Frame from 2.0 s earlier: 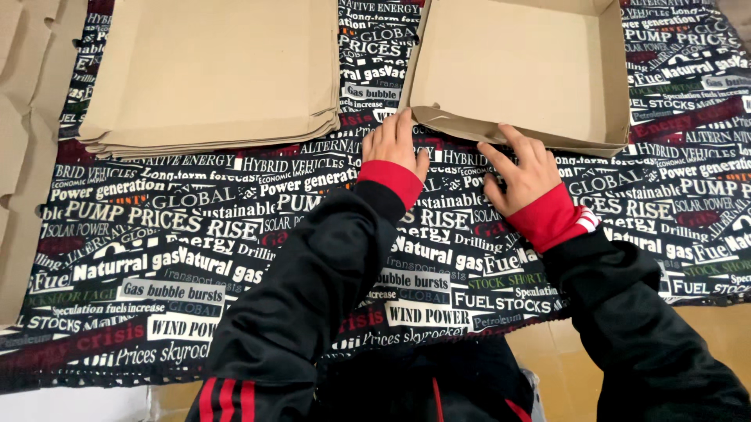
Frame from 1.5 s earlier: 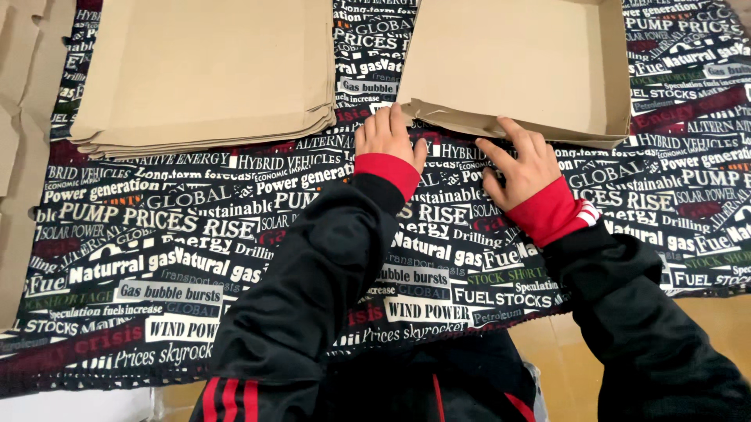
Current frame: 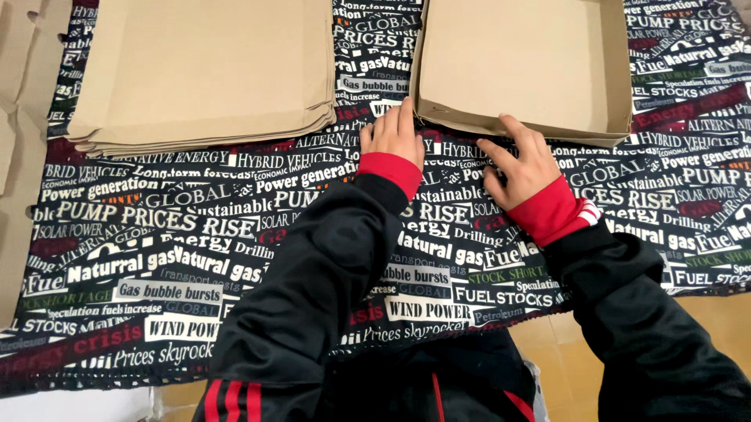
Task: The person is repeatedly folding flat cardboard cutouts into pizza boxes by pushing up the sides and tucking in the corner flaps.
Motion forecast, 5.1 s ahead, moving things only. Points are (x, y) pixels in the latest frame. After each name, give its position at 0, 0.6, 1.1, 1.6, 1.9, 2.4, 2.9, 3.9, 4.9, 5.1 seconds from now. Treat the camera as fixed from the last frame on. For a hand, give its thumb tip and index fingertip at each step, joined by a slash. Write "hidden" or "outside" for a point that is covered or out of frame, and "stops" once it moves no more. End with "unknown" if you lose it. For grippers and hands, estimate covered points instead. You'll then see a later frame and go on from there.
brown cardboard pizza box: (521, 63) (525, 62) (527, 63) (529, 59) (526, 60) (529, 60) (527, 58) (533, 80) (596, 50) (590, 61)
left hand: (417, 138)/(411, 98) (414, 117)/(419, 100) (426, 109)/(420, 104) (433, 107)/(427, 107) (430, 111)/(423, 93) (397, 97)/(393, 87) (397, 102)/(392, 92) (404, 105)/(399, 95) (480, 156)/(455, 111) (484, 159)/(458, 113)
right hand: (490, 165)/(480, 141) (492, 165)/(484, 140) (492, 165)/(484, 142) (492, 165)/(484, 142) (498, 158)/(492, 131) (521, 144)/(519, 119) (511, 146)/(503, 125) (454, 154)/(447, 148) outside outside

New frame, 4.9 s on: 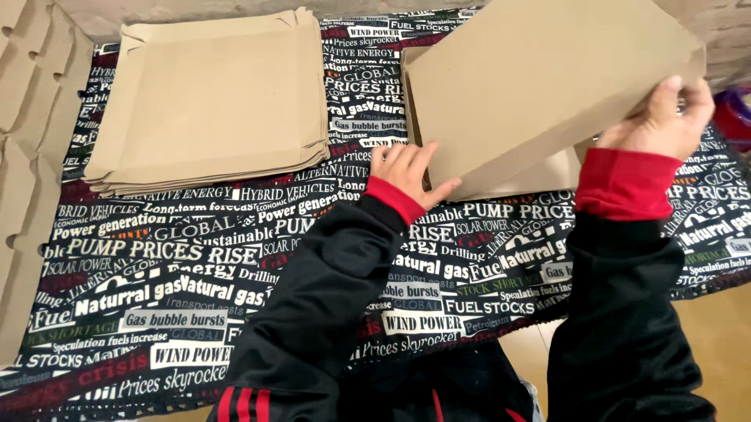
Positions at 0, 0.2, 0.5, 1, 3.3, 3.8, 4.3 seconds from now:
brown cardboard pizza box: (542, 94) (540, 103) (534, 111) (512, 114) outside outside outside
left hand: (458, 183)/(433, 146) (461, 185)/(436, 148) (449, 172)/(442, 149) (437, 162)/(429, 135) outside outside (89, 230)/(64, 224)
right hand: (673, 75)/(694, 79) (676, 107)/(718, 97) (662, 136)/(682, 115) (624, 158)/(629, 155) unknown

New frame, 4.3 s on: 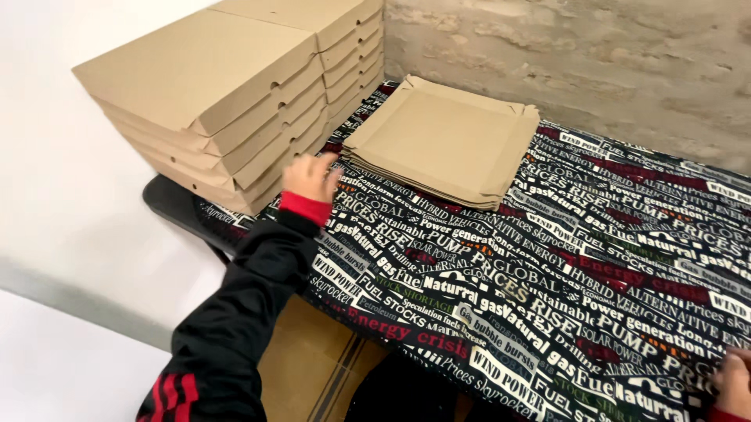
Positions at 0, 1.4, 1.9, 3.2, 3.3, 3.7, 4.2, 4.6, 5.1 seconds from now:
brown cardboard pizza box cutout: (446, 137) (604, 220) (690, 254) (701, 243) (702, 242) (703, 242) (699, 245) stops
left hand: (343, 168)/(334, 158) (625, 305)/(648, 309) (585, 272)/(599, 268) (564, 279)/(586, 266) (567, 280)/(594, 266) (576, 284)/(611, 269) (584, 272)/(584, 267) (573, 278)/(571, 275) (595, 277)/(596, 272)
right hand: (733, 354)/(726, 346) (700, 349)/(725, 344) outside (640, 305)/(654, 273) (638, 307)/(653, 273) (643, 303)/(661, 284) (646, 298)/(654, 299) (651, 295)/(662, 300) (621, 290)/(633, 295)

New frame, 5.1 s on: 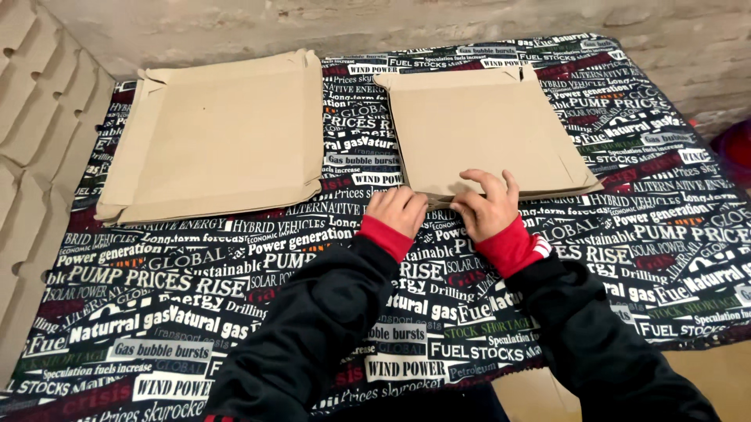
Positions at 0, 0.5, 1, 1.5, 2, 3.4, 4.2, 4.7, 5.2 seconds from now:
brown cardboard pizza box cutout: (482, 134) (481, 135) (488, 128) (480, 132) (506, 131) (479, 133) stops
left hand: (425, 205)/(424, 200) (423, 206)/(423, 202) (406, 193)/(403, 187) (388, 192)/(384, 179) (389, 196)/(385, 185) (393, 198)/(392, 194) (397, 200)/(395, 196) (399, 200)/(398, 189) (405, 208)/(406, 184)
right hand: (449, 205)/(459, 204) (452, 204)/(461, 202) (483, 203)/(489, 191) (448, 220)/(438, 195) (471, 192)/(474, 168) (452, 211)/(447, 187) (442, 218)/(438, 196) stops

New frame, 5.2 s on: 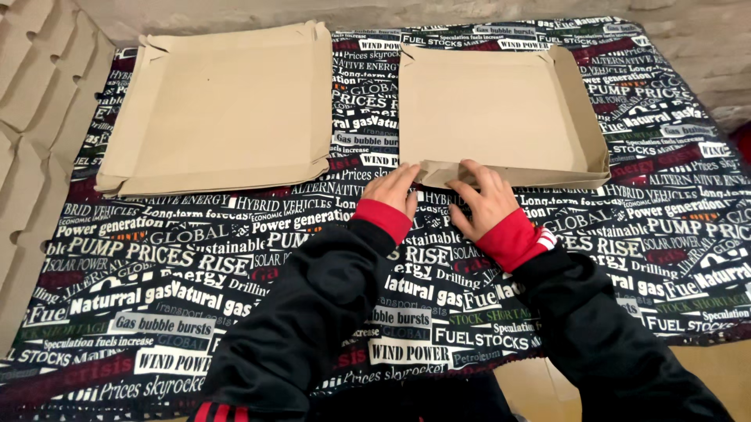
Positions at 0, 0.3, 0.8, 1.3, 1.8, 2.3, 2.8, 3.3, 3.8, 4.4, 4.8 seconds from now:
brown cardboard pizza box cutout: (498, 116) (498, 114) (500, 116) (500, 115) (502, 117) (506, 119) (520, 107) (512, 111) (490, 109) (501, 107) (504, 111)
left hand: (415, 192)/(418, 167) (421, 197)/(417, 170) (430, 205)/(426, 191) (436, 202)/(433, 183) (418, 179)/(417, 174) (430, 178)/(425, 181) (407, 172)/(404, 162) (398, 171)/(398, 163) (396, 170)/(399, 164) (393, 178)/(387, 164) (407, 181)/(403, 171)
right hand: (452, 207)/(450, 184) (452, 205)/(451, 184) (452, 207)/(452, 186) (457, 201)/(457, 185) (468, 181)/(474, 182) (464, 182)/(471, 185) (497, 191)/(500, 174) (466, 194)/(458, 183) (543, 174)/(553, 186) (479, 180)/(476, 172) (482, 185)/(483, 181)

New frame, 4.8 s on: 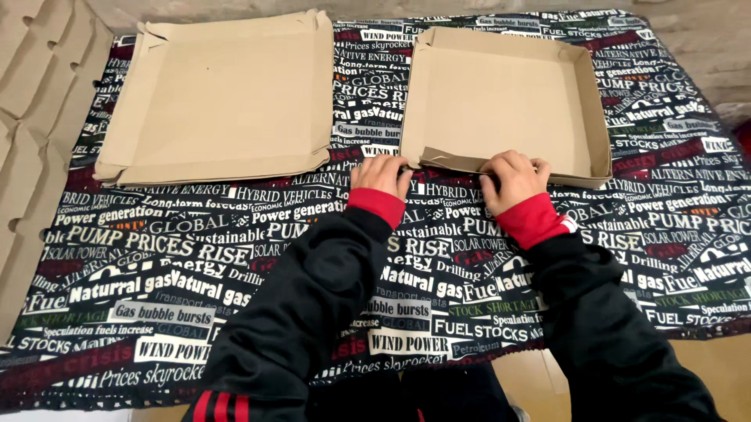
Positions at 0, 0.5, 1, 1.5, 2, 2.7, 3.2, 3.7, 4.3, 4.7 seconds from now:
brown cardboard pizza box cutout: (507, 104) (507, 106) (508, 104) (509, 104) (511, 105) (511, 113) (505, 117) (476, 99) (514, 94) (505, 106)
left hand: (409, 173)/(405, 163) (411, 180)/(408, 158) (413, 179)/(411, 156) (415, 185)/(422, 151) (432, 190)/(442, 149) (418, 165)/(414, 159) (419, 162)/(415, 156) (374, 143)/(374, 137) (386, 150)/(383, 150) (391, 157)/(390, 150)
right hand: (483, 178)/(485, 174) (478, 182)/(483, 176) (477, 181)/(483, 175) (476, 182)/(483, 175) (477, 182)/(484, 175) (480, 175)/(486, 175) (471, 181)/(478, 184) (576, 158)/(576, 148) (552, 183)/(558, 168) (493, 172)/(489, 164)

